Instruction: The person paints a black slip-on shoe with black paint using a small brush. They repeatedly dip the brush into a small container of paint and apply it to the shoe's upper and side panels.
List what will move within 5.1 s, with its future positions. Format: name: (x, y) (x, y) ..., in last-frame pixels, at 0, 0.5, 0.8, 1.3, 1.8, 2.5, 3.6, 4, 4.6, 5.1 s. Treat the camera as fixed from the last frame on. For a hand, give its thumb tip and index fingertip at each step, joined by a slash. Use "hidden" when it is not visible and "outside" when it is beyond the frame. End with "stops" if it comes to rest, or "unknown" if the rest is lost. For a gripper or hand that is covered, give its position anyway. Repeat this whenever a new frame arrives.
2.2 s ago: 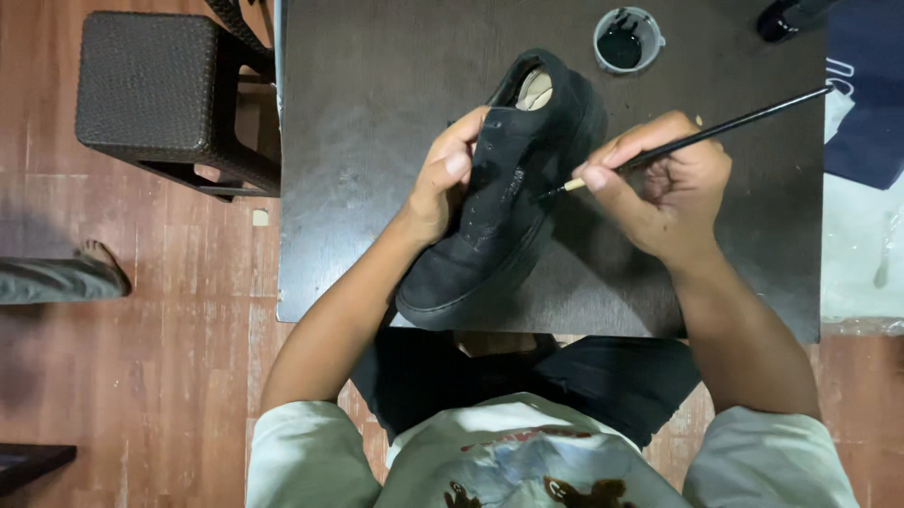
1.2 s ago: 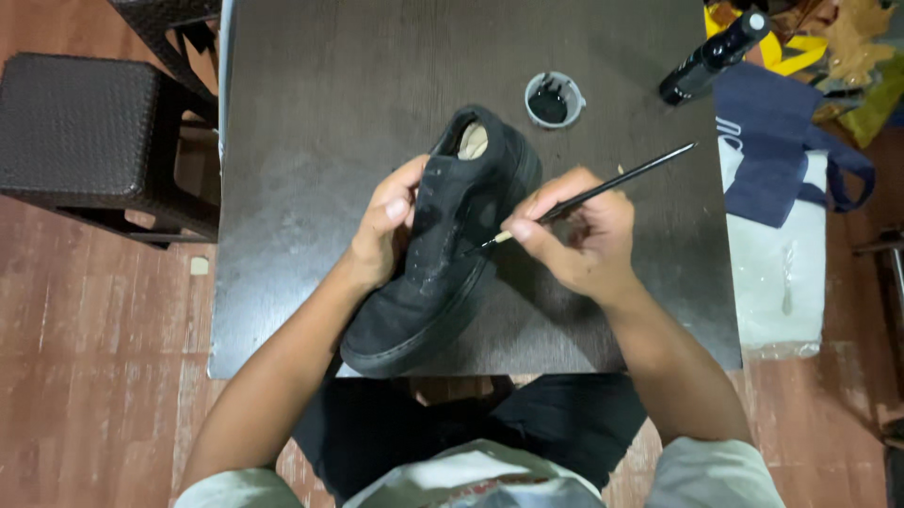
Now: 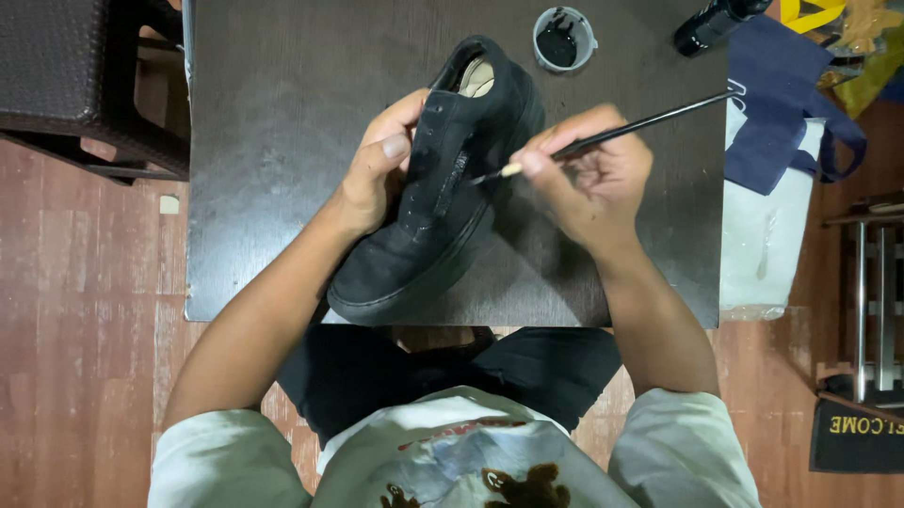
black sneaker: (441, 183) (439, 185) (471, 201) (438, 197) (438, 190) (447, 183) stops
thin black paintbrush: (600, 137) (707, 58) (662, 49) (691, 53) (672, 55) (645, 72) (657, 67) (658, 70) (650, 83) (653, 73)
left hand: (407, 138)/(462, 125) (405, 137)/(451, 137) (410, 157)/(461, 142) (424, 153)/(462, 109) (405, 135)/(461, 99) (405, 130)/(436, 141) (401, 134)/(449, 122) stops
right hand: (522, 155)/(545, 152) (663, 34)/(677, 41) (602, 32)/(605, 41) (614, 44)/(623, 48) (639, 44)/(656, 52) (600, 64)/(618, 76) (599, 59)/(618, 68) (598, 62)/(617, 72) (587, 78)/(605, 87) (597, 63)/(616, 70)

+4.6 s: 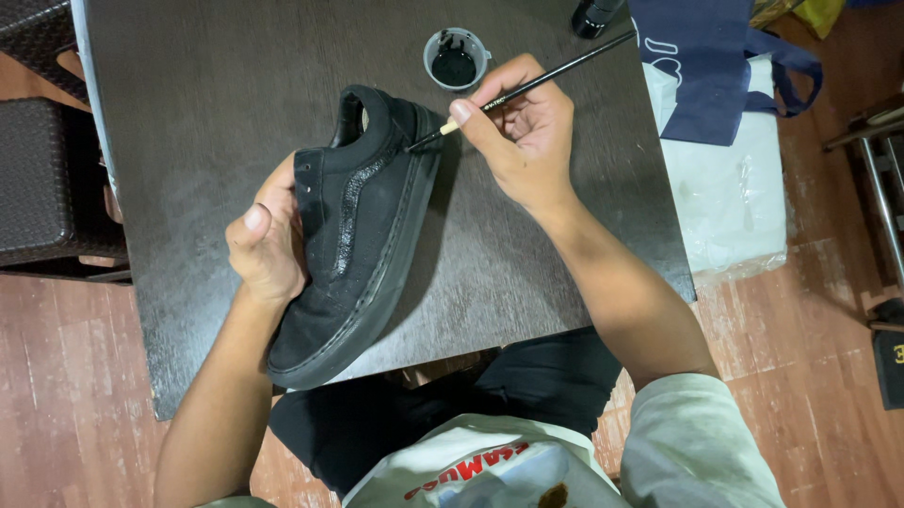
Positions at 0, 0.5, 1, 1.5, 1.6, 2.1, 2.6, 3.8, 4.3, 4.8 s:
black sneaker: (356, 240) (355, 240) (353, 241) (355, 239) (354, 239) (353, 241) (345, 292) (344, 298) stops
thin black paintbrush: (518, 92) (522, 80) (558, 51) (522, 58) (520, 59) (527, 58) (635, 25) (492, 200) (498, 189) (497, 175)
left hand: (267, 213)/(338, 177) (269, 215)/(341, 175) (271, 212)/(344, 170) (273, 208)/(341, 171) (274, 209)/(341, 173) (277, 207)/(343, 177) (245, 304)/(314, 258) (276, 360)/(313, 284) stops
right hand: (456, 103)/(477, 107) (466, 85)/(487, 87) (507, 42)/(524, 45) (482, 54)/(486, 60) (481, 55)/(485, 60) (481, 61)/(485, 66) (597, 28)/(635, 21) (426, 225)/(462, 216) (426, 213)/(463, 206) (424, 193)/(460, 189)

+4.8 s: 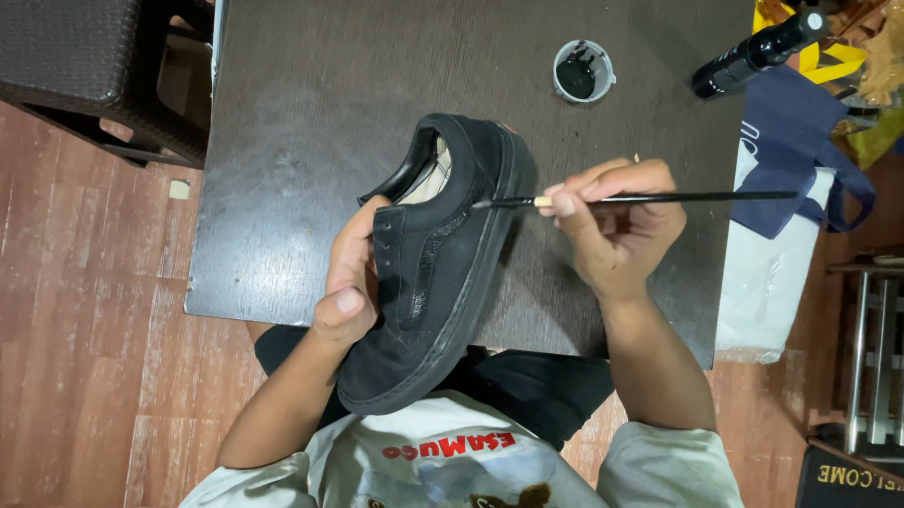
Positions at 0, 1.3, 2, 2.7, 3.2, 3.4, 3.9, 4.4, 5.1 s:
black sneaker: (432, 262) (447, 281) (453, 278) (463, 202) (451, 209) (450, 206) (446, 206) (450, 217) (469, 212)
thin black paintbrush: (636, 199) (669, 182) (681, 175) (682, 86) (671, 89) (666, 88) (664, 85) (781, 138) (683, 192)
left hand: (359, 298)/(399, 241) (356, 308)/(414, 250) (360, 292)/(418, 238) (353, 143)/(435, 112) (339, 170)/(393, 163) (338, 172)/(394, 165) (339, 174)/(393, 159) (392, 191)/(416, 179) (418, 212)/(438, 193)
right hand: (558, 191)/(588, 199) (585, 180)/(615, 182) (614, 160)/(648, 169) (645, 67)/(658, 69) (624, 78)/(632, 82) (620, 75)/(629, 80) (617, 72)/(628, 76) (734, 121)/(777, 120) (615, 187)/(652, 182)

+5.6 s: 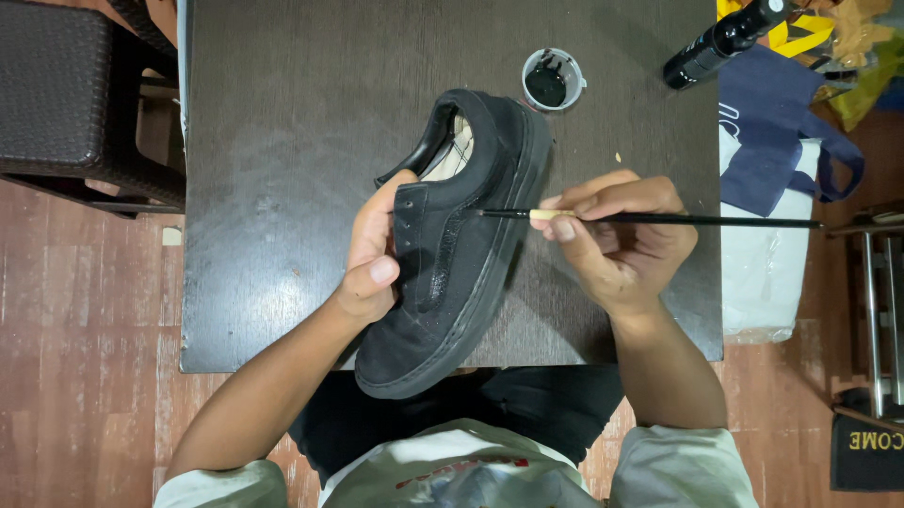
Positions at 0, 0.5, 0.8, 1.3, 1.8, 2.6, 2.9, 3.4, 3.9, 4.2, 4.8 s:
thin black paintbrush: (647, 217) (659, 210) (656, 213) (633, 227) (665, 215) (667, 216) (665, 217) (668, 227) (683, 211) (695, 205) (712, 176)
left hand: (395, 259)/(420, 228) (396, 260)/(413, 228) (396, 260)/(413, 228) (396, 260)/(413, 228) (395, 259)/(410, 226) (389, 255)/(407, 225) stops
right hand: (553, 216)/(582, 217) (564, 206)/(597, 207) (565, 210)/(594, 208) (548, 226)/(572, 220) (574, 209)/(601, 207) (571, 216)/(597, 211) (568, 215)/(595, 210) (573, 217)/(597, 215) (585, 210)/(613, 204) (601, 204)/(630, 199) (629, 158)/(649, 166)

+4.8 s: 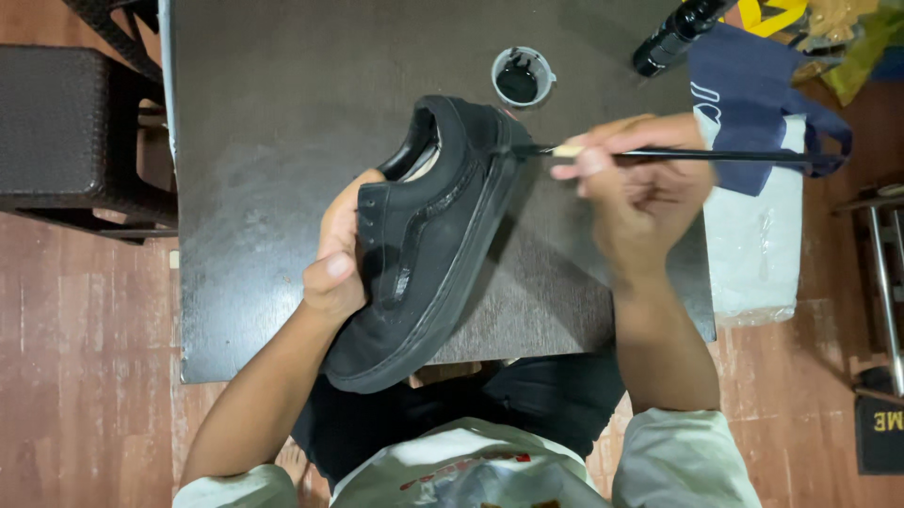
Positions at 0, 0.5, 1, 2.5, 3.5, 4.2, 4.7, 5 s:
black sneaker: (427, 246) (398, 232) (403, 232) (410, 248) stops
thin black paintbrush: (664, 154) (633, 82) (598, 78) (546, 208) (546, 211) (566, 207) (551, 211) (547, 217)
left hand: (352, 255)/(375, 227) (355, 218)/(371, 200) (353, 216)/(377, 199) (380, 222)/(407, 207) (389, 226)/(414, 209) stops
right hand: (585, 143)/(605, 149) (597, 71)/(603, 67) (561, 73)/(564, 80) (473, 241)/(490, 231) (470, 234)/(486, 229) (479, 238)/(499, 228) (468, 233)/(484, 228) (468, 238)/(485, 232)

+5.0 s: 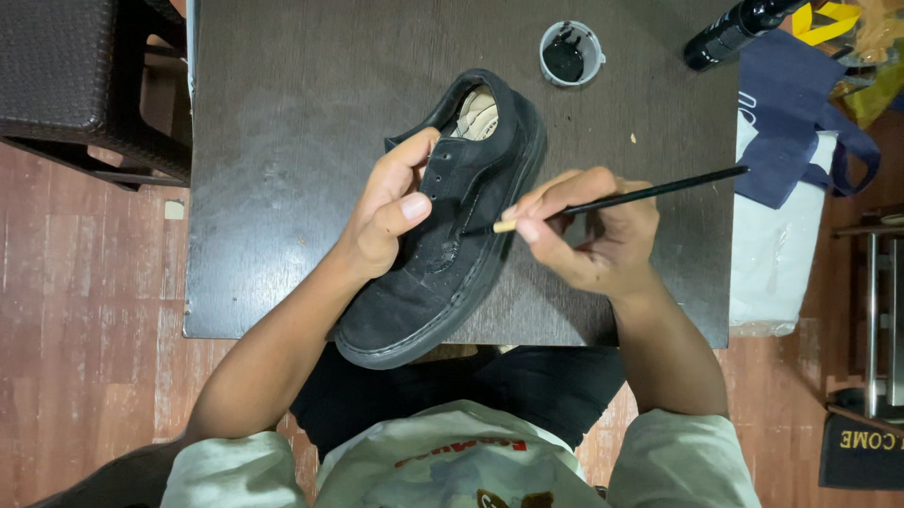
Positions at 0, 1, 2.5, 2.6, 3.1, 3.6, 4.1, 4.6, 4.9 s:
black sneaker: (444, 222) (445, 224) (446, 226) (445, 226) (459, 224) (462, 230) stops
thin black paintbrush: (605, 202) (610, 188) (662, 130) (653, 128) (676, 109) (701, 110) (676, 125) (707, 111) (698, 116)
left hand: (430, 197)/(448, 183) (422, 192)/(446, 178) (418, 189)/(445, 176) (415, 189)/(443, 174) (396, 190)/(438, 173) (386, 188)/(426, 181) (387, 193)/(427, 184) (381, 197)/(428, 185) (381, 199)/(426, 184)
right hand: (514, 216)/(533, 212) (526, 208)/(546, 203) (601, 129)/(618, 128) (589, 125)/(606, 126) (618, 106)/(637, 111) (647, 103)/(666, 111) (619, 121)/(638, 125) (650, 103)/(669, 109) (633, 107)/(652, 117)

